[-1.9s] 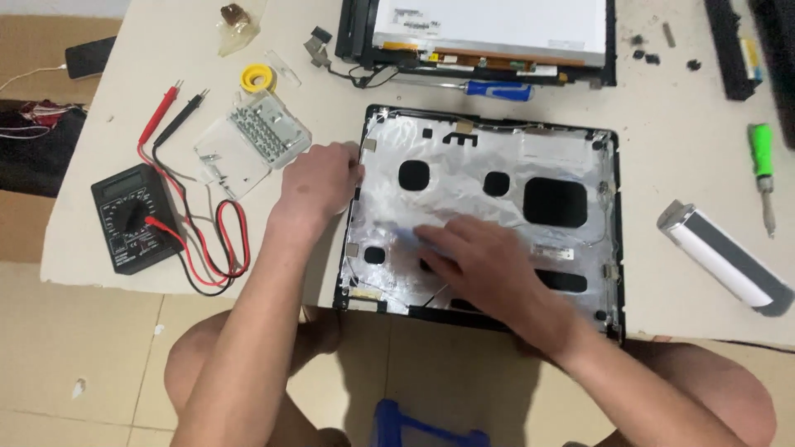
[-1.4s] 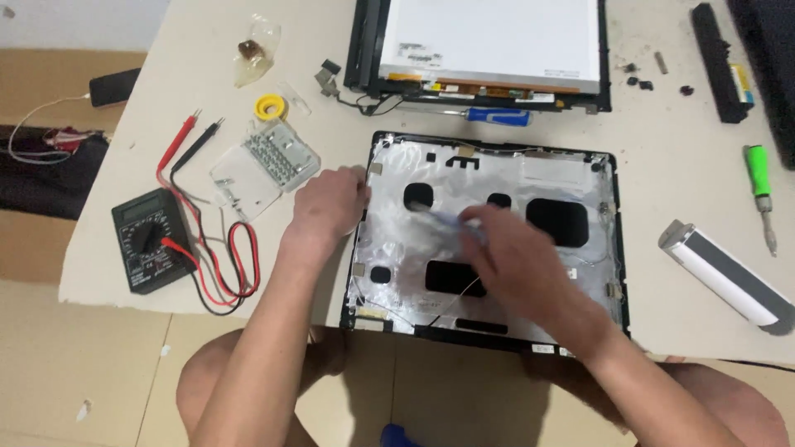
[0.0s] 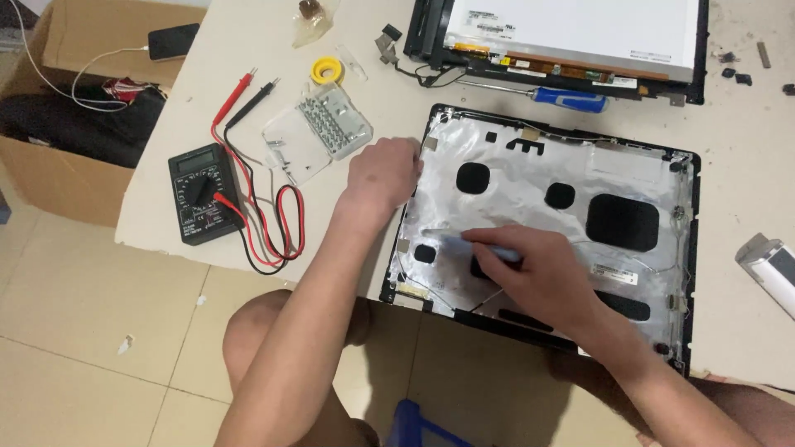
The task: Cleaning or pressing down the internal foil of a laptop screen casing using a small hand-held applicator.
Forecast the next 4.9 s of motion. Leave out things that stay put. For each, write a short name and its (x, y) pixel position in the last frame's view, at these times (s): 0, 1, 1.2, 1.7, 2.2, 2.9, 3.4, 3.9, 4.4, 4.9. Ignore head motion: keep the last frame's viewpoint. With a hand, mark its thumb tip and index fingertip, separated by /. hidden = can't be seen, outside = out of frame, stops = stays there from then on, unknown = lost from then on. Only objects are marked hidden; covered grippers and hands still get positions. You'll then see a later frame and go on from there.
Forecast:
small light-blue brush applicator: (478, 245) (511, 272) (494, 332) (500, 310) (497, 326) (489, 304) (487, 278) (489, 313) (511, 270) (489, 298)
right hand: (480, 245)/(467, 232) (513, 283)/(508, 261) (496, 335)/(479, 317) (503, 308)/(490, 296) (508, 321)/(489, 320) (487, 304)/(475, 292) (491, 288)/(484, 262) (489, 302)/(474, 305) (513, 271)/(511, 273) (491, 302)/(485, 294)

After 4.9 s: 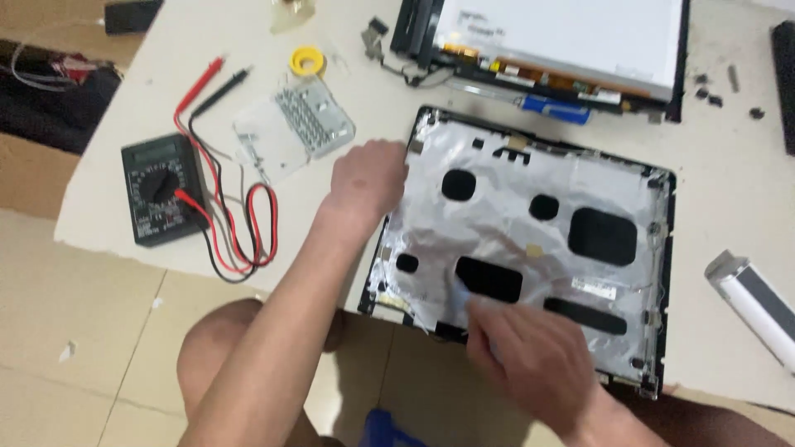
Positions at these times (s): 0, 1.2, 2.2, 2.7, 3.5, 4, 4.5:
small light-blue brush applicator: (473, 313) (551, 200) (551, 210) (487, 160) (481, 155) (474, 165) (469, 168)
right hand: (475, 317)/(469, 309) (548, 206)/(561, 195) (536, 219)/(548, 223) (494, 172)/(492, 144) (491, 169)/(486, 148) (484, 195)/(477, 164) (480, 200)/(471, 169)

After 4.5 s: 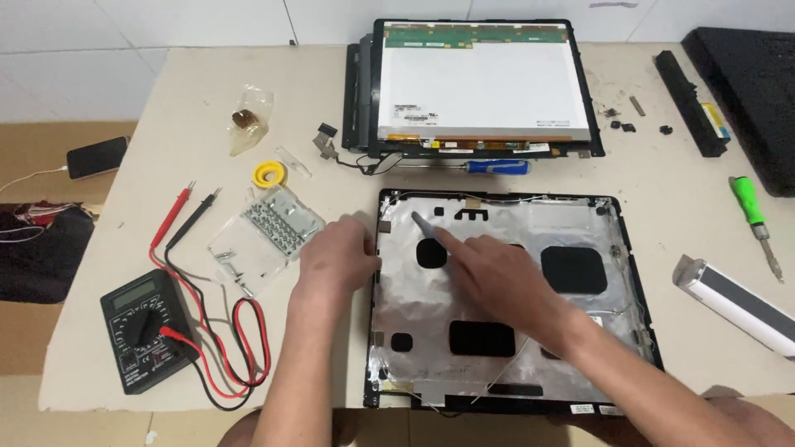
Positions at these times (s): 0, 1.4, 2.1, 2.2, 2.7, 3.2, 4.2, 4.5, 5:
small light-blue brush applicator: (435, 236) (410, 270) (447, 258) (444, 243) (456, 249) (476, 240) (474, 239) (460, 251) (482, 251)
left hand: (364, 260)/(370, 261) (363, 271)/(361, 259) (373, 281)/(364, 277) (376, 281)/(366, 279) (372, 280)/(368, 274) stops
right hand: (453, 263)/(437, 236) (426, 274)/(410, 249) (448, 267)/(443, 250) (449, 258)/(437, 234) (452, 259)/(453, 243) (479, 245)/(472, 234) (471, 259)/(468, 233) (466, 273)/(458, 246) (495, 273)/(494, 252)

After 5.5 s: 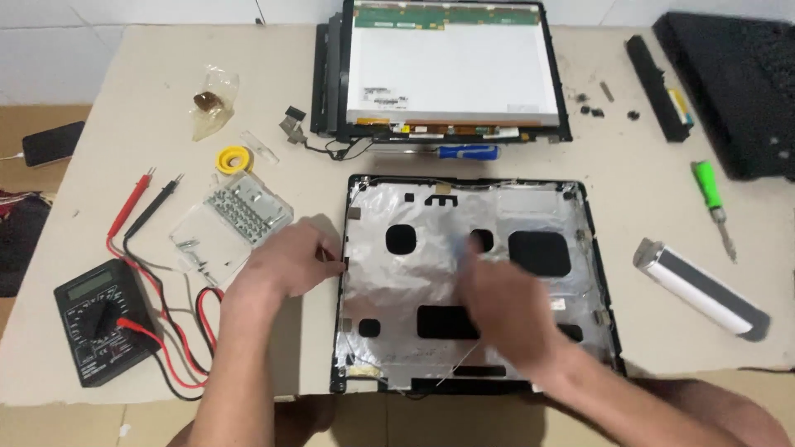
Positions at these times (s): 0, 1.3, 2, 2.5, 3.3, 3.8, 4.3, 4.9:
small light-blue brush applicator: (465, 255) (474, 266) (479, 284) (461, 290) (480, 224) (474, 235) (510, 248) (528, 242)
left hand: (346, 266)/(339, 264) (343, 257)/(333, 265) (351, 246)/(328, 265) stops
right hand: (469, 276)/(467, 246) (460, 296)/(454, 276) (483, 301)/(471, 248) (468, 314)/(451, 281) (481, 232)/(475, 212) (477, 253)/(473, 235) (521, 246)/(513, 229) (528, 251)/(515, 234)

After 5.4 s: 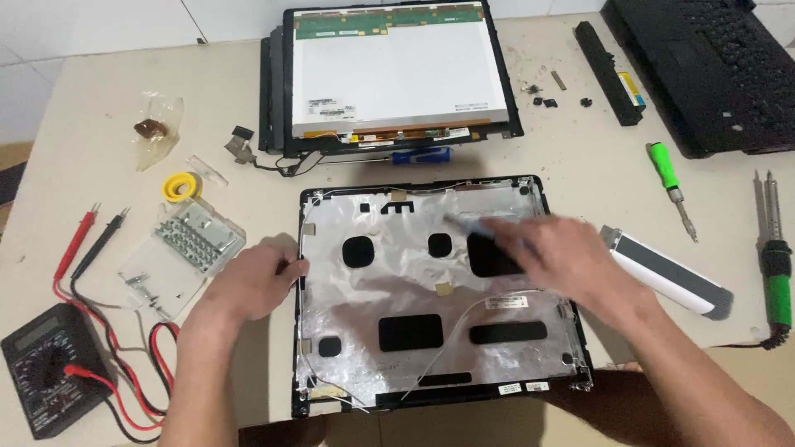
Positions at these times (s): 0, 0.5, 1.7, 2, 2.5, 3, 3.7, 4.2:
small light-blue brush applicator: (487, 233) (513, 226) (519, 206) (493, 232) (509, 235) (478, 217) (517, 224) (510, 219)
right hand: (502, 238)/(485, 227) (505, 228)/(489, 217) (538, 211)/(519, 215) (502, 244)/(485, 235) (504, 250)/(509, 242) (486, 234)/(477, 218) (513, 241)/(515, 216) (524, 233)/(518, 220)

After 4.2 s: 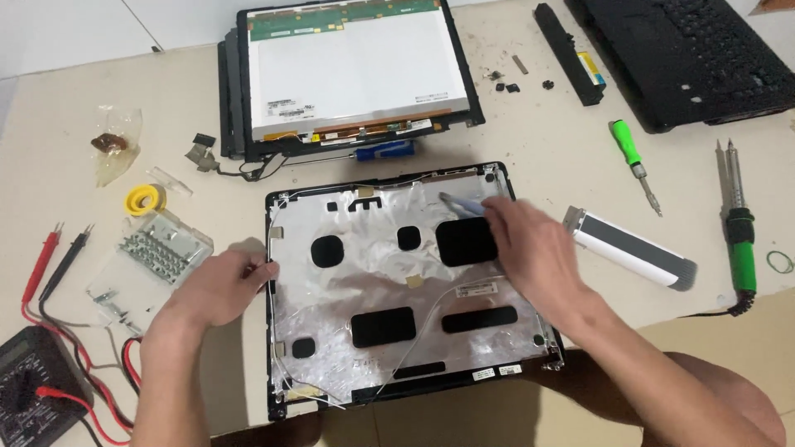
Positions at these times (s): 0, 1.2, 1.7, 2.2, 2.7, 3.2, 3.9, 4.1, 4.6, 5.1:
small light-blue brush applicator: (477, 209) (442, 254) (476, 208) (512, 224) (519, 254) (537, 288) (504, 227) (514, 232) (475, 220) (498, 201)
left hand: (274, 263)/(263, 293) (272, 262)/(264, 284) (274, 261)/(268, 284) (270, 260)/(265, 287) (275, 263)/(266, 288) (275, 265)/(252, 293) (274, 265)/(270, 275) (272, 266)/(268, 292) stops
right hand: (490, 221)/(485, 209) (475, 273)/(470, 256) (475, 238)/(475, 216) (516, 246)/(529, 247) (523, 275)/(532, 279) (561, 302)/(539, 288) (512, 231)/(521, 249) (503, 243)/(513, 237) (467, 239)/(471, 233) (495, 210)/(486, 197)

